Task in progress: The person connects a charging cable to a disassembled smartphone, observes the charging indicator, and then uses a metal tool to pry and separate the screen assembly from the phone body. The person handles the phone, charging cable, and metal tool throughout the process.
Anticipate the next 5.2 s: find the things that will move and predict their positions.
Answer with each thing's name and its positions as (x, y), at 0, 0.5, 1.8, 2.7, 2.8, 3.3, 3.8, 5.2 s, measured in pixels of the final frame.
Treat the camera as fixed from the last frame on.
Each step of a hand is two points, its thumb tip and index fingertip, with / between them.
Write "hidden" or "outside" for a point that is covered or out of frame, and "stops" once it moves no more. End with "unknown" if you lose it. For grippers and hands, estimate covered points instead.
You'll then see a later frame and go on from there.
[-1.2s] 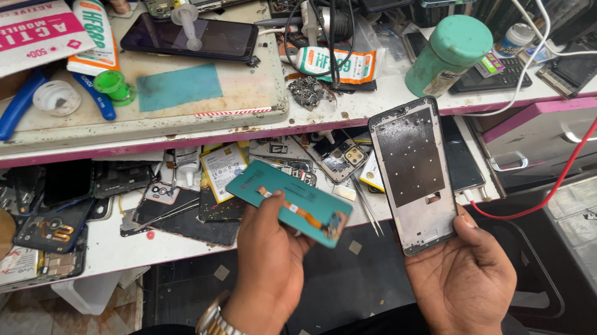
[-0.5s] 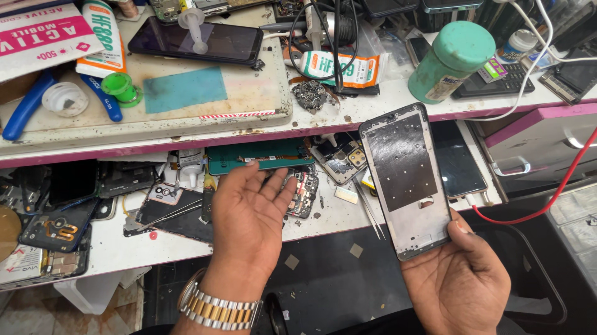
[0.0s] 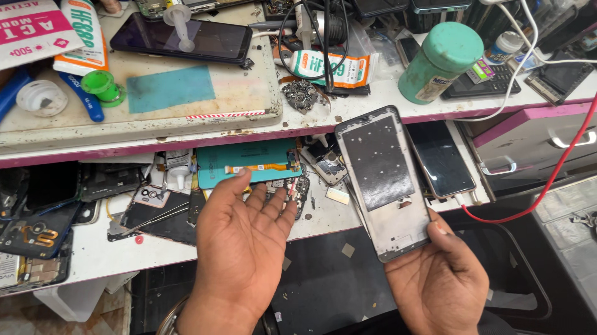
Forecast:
black and silver phone frame: (384, 182) (316, 235) (302, 242) (298, 250) (301, 252) (299, 259) (304, 260) (336, 282)
metal tweezers: (359, 208) (359, 208) (359, 208) (409, 226) (410, 190) (428, 202) (391, 216) (496, 244)
left hand: (238, 174)/(259, 167) (227, 201)/(307, 160) (228, 210)/(320, 176) (232, 189)/(319, 182) (239, 188)/(329, 190) (228, 190)/(335, 193) (242, 191)/(342, 199) (302, 212)/(378, 248)
right hand: (442, 226)/(407, 192) (392, 251)/(354, 231) (397, 230)/(393, 220) (426, 233)/(425, 213) (419, 250)/(411, 209) (428, 267)/(405, 219) (397, 256)/(404, 182) (407, 230)/(539, 205)

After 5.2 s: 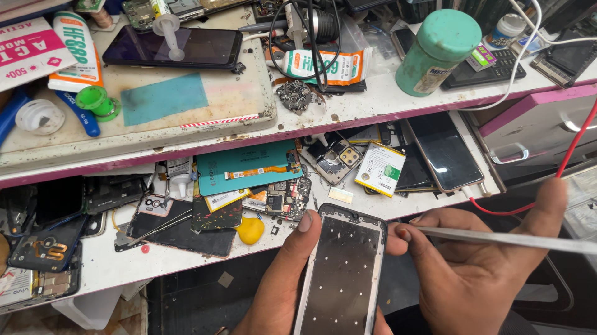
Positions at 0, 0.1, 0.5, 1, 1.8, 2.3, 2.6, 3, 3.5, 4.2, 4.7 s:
black and silver phone frame: (341, 284) (340, 283) (340, 282) (333, 279) (323, 280) (354, 291) (359, 293) (365, 293) (381, 298) (385, 300) (392, 301)
metal tweezers: (504, 239) (505, 265) (469, 284) (487, 256) (433, 283) (464, 295) (445, 296) (444, 292) (455, 294) (467, 302) (474, 308)
left hand: (303, 214)/(383, 248) (300, 211)/(381, 240) (293, 211)/(373, 228) (284, 205)/(366, 212) (265, 207)/(366, 219) (316, 232)/(385, 230) (294, 221)/(385, 222) (270, 217)/(385, 216) (341, 260)/(404, 235) (348, 270)/(411, 242) (358, 289)/(417, 241)
right hand: (412, 227)/(550, 195) (417, 224)/(498, 179) (408, 233)/(410, 221) (425, 230)/(423, 215) (395, 235)/(400, 228) (427, 258)/(436, 253) (419, 284)/(439, 272) (425, 281)/(443, 259) (444, 297)/(453, 269) (475, 280)/(445, 268) (485, 281)/(459, 270)

